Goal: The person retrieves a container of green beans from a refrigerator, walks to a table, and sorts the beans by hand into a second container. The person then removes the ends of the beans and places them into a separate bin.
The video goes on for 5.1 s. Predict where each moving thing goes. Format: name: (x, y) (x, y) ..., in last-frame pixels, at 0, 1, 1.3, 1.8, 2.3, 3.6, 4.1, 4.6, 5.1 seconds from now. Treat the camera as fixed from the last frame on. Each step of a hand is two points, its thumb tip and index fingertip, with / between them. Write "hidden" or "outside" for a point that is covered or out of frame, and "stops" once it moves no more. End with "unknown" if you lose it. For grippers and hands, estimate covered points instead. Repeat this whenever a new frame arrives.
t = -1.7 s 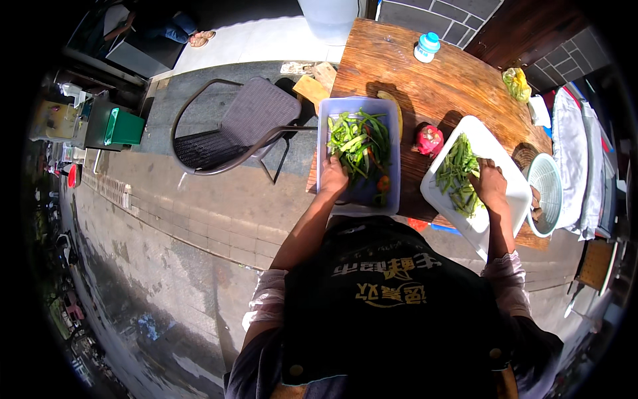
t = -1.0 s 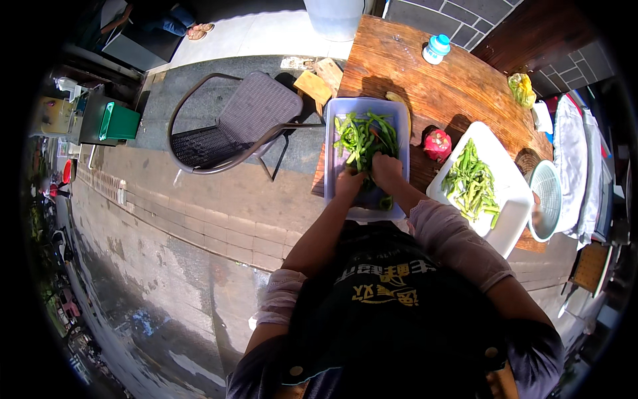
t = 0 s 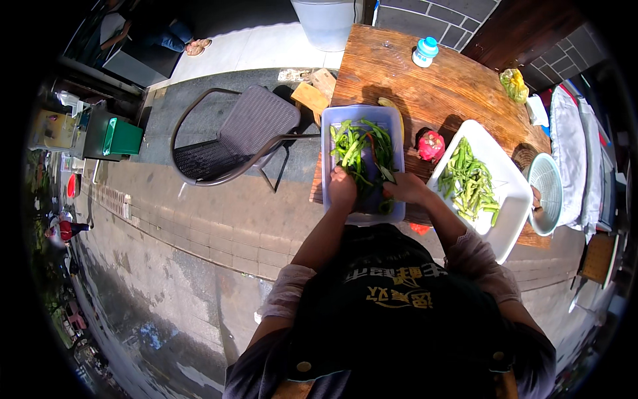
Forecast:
handful of green beans: (386, 175) (392, 158) (479, 180) hidden hidden hidden hidden hidden hidden
handful of green bean pieces: hidden hidden hidden hidden hidden (337, 139) (350, 127) (365, 128) (477, 161)
left hand: (343, 172)/(341, 172) (363, 179)/(367, 176) (365, 173)/(354, 153) (356, 214)/(356, 206) (332, 190)/(325, 181) (329, 192)/(322, 186) (330, 190)/(323, 184) (330, 186)/(322, 175) (347, 165)/(343, 163)
right hand: (387, 186)/(393, 185) (386, 160)/(379, 162) (474, 185)/(480, 177) (384, 154)/(384, 141) (371, 194)/(364, 188) (347, 151)/(343, 147) (348, 137)/(350, 123) (360, 133)/(363, 134) (476, 158)/(475, 159)

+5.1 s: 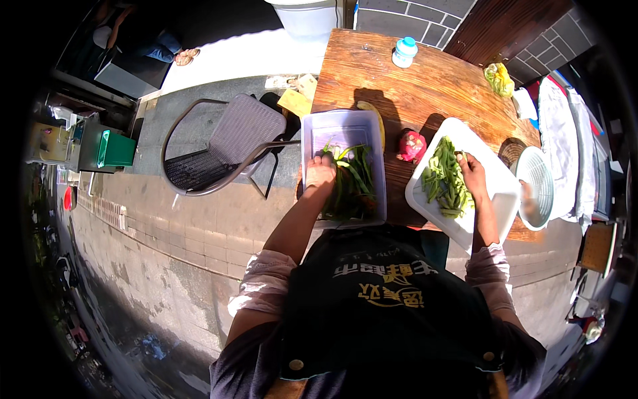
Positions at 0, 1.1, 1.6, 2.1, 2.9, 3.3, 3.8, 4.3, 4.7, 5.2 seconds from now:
pair of green and orange chili peppers: hidden hidden hidden hidden hidden hidden (347, 152) (325, 173) (342, 157) (344, 154)
left hand: (330, 170)/(327, 168) (333, 153)/(336, 153) (343, 208)/(341, 199) (321, 187)/(323, 183) (316, 182)/(323, 179) (306, 190)/(302, 185) (304, 188)/(303, 182) (297, 179)/(297, 174) (330, 192)/(333, 191) (343, 201)/(348, 202)
right hand: (459, 157)/(458, 157) (369, 151)/(366, 143) (377, 176)/(374, 164) (350, 166)/(344, 170) (361, 150)/(359, 148) (343, 193)/(349, 187) (358, 169)/(356, 166) (326, 186)/(330, 183) (338, 173)/(340, 172) (342, 168)/(337, 169)

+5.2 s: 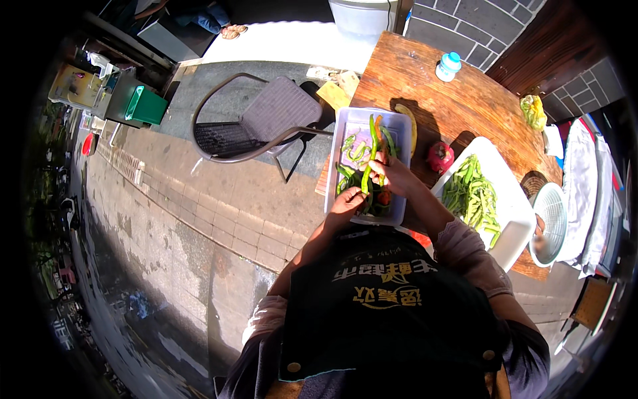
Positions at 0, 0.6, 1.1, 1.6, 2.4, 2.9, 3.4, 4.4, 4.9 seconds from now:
pair of green and orange chili peppers: (375, 149) (372, 142) (392, 139) (385, 159) (418, 93) (450, 110) stops
small bunch of green chili peppers: hidden hidden hidden hidden hidden (367, 176) (366, 142) (364, 141) (355, 161)
left hand: (365, 195)/(369, 197) (356, 189)/(361, 186) (359, 188)/(367, 186) (382, 190)/(382, 191) (348, 181)/(353, 181) (312, 193)/(318, 189) (298, 199)/(301, 195) (293, 213)/(297, 208) (301, 210)/(305, 206)
right hand: (371, 162)/(366, 162) (364, 163)/(363, 158) (392, 137)/(385, 135) (383, 154)/(378, 158) (412, 109)/(416, 114) (384, 171)/(385, 169) (381, 146)/(378, 143) (365, 141)/(365, 136) (346, 170)/(347, 165)

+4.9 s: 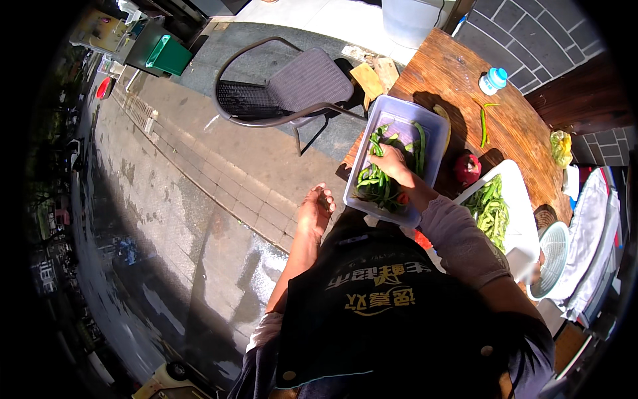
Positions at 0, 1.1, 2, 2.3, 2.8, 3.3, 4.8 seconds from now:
small bunch of green chili peppers: (381, 152) (423, 148) (483, 121) (466, 112) stops
large bunch of green chili peppers: hidden hidden hidden hidden (404, 173) (405, 178) (400, 140)
left hand: (317, 190)/(322, 187) (391, 170)/(392, 175) (343, 177)/(346, 169) (328, 179)/(330, 170) (321, 185)/(323, 179) (326, 186)/(327, 178) (321, 198)/(321, 190)
right hand: (370, 159)/(372, 154) (431, 137)/(422, 129) (487, 103)/(491, 110) (404, 169)/(408, 168) (388, 182)/(393, 180) (402, 181)/(402, 182) (391, 145)/(397, 138)

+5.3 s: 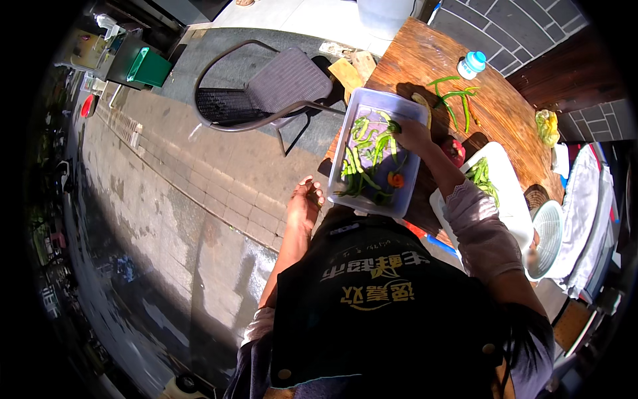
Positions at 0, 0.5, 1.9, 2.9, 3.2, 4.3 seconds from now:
lavender plastic tub: (378, 153) (378, 153) (378, 153) (376, 152) (371, 153) (344, 170)
large bunch of green chili peppers: (395, 128) (384, 130) (429, 126) (432, 127) (444, 140) (497, 95)
left hand: (308, 184)/(310, 178) (302, 193)/(304, 188) (315, 173)/(318, 170) (343, 153)/(336, 151) (332, 160)/(328, 163) (308, 201)/(306, 199)
right hand: (394, 132)/(397, 128) (382, 136)/(377, 125) (425, 122)/(422, 121) (424, 123)/(419, 126) (437, 137)/(433, 139) (499, 86)/(494, 84)

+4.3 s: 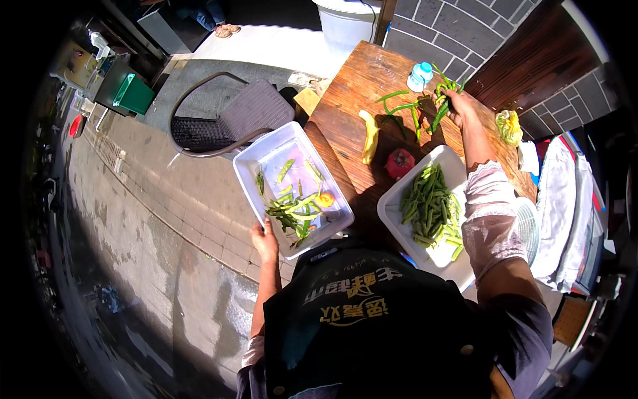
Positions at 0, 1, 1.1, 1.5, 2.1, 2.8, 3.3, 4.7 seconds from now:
lavender plastic tub: (293, 188) (311, 180) stops
large bunch of green chili peppers: (445, 100) (409, 113) stops
left hand: (266, 221)/(266, 220) (272, 211)/(280, 212) (268, 215)/(276, 215) (275, 221)/(280, 220) (292, 221)/(293, 221) (285, 226)/(289, 224) (286, 226)/(289, 224) (298, 204)/(295, 209)
right hand: (443, 89)/(438, 89) (443, 119)/(439, 119) (441, 119)/(437, 120) (354, 165)/(352, 161) (327, 163)/(324, 155) (328, 177)/(327, 176) (335, 184)/(335, 177) (316, 185)/(316, 175)

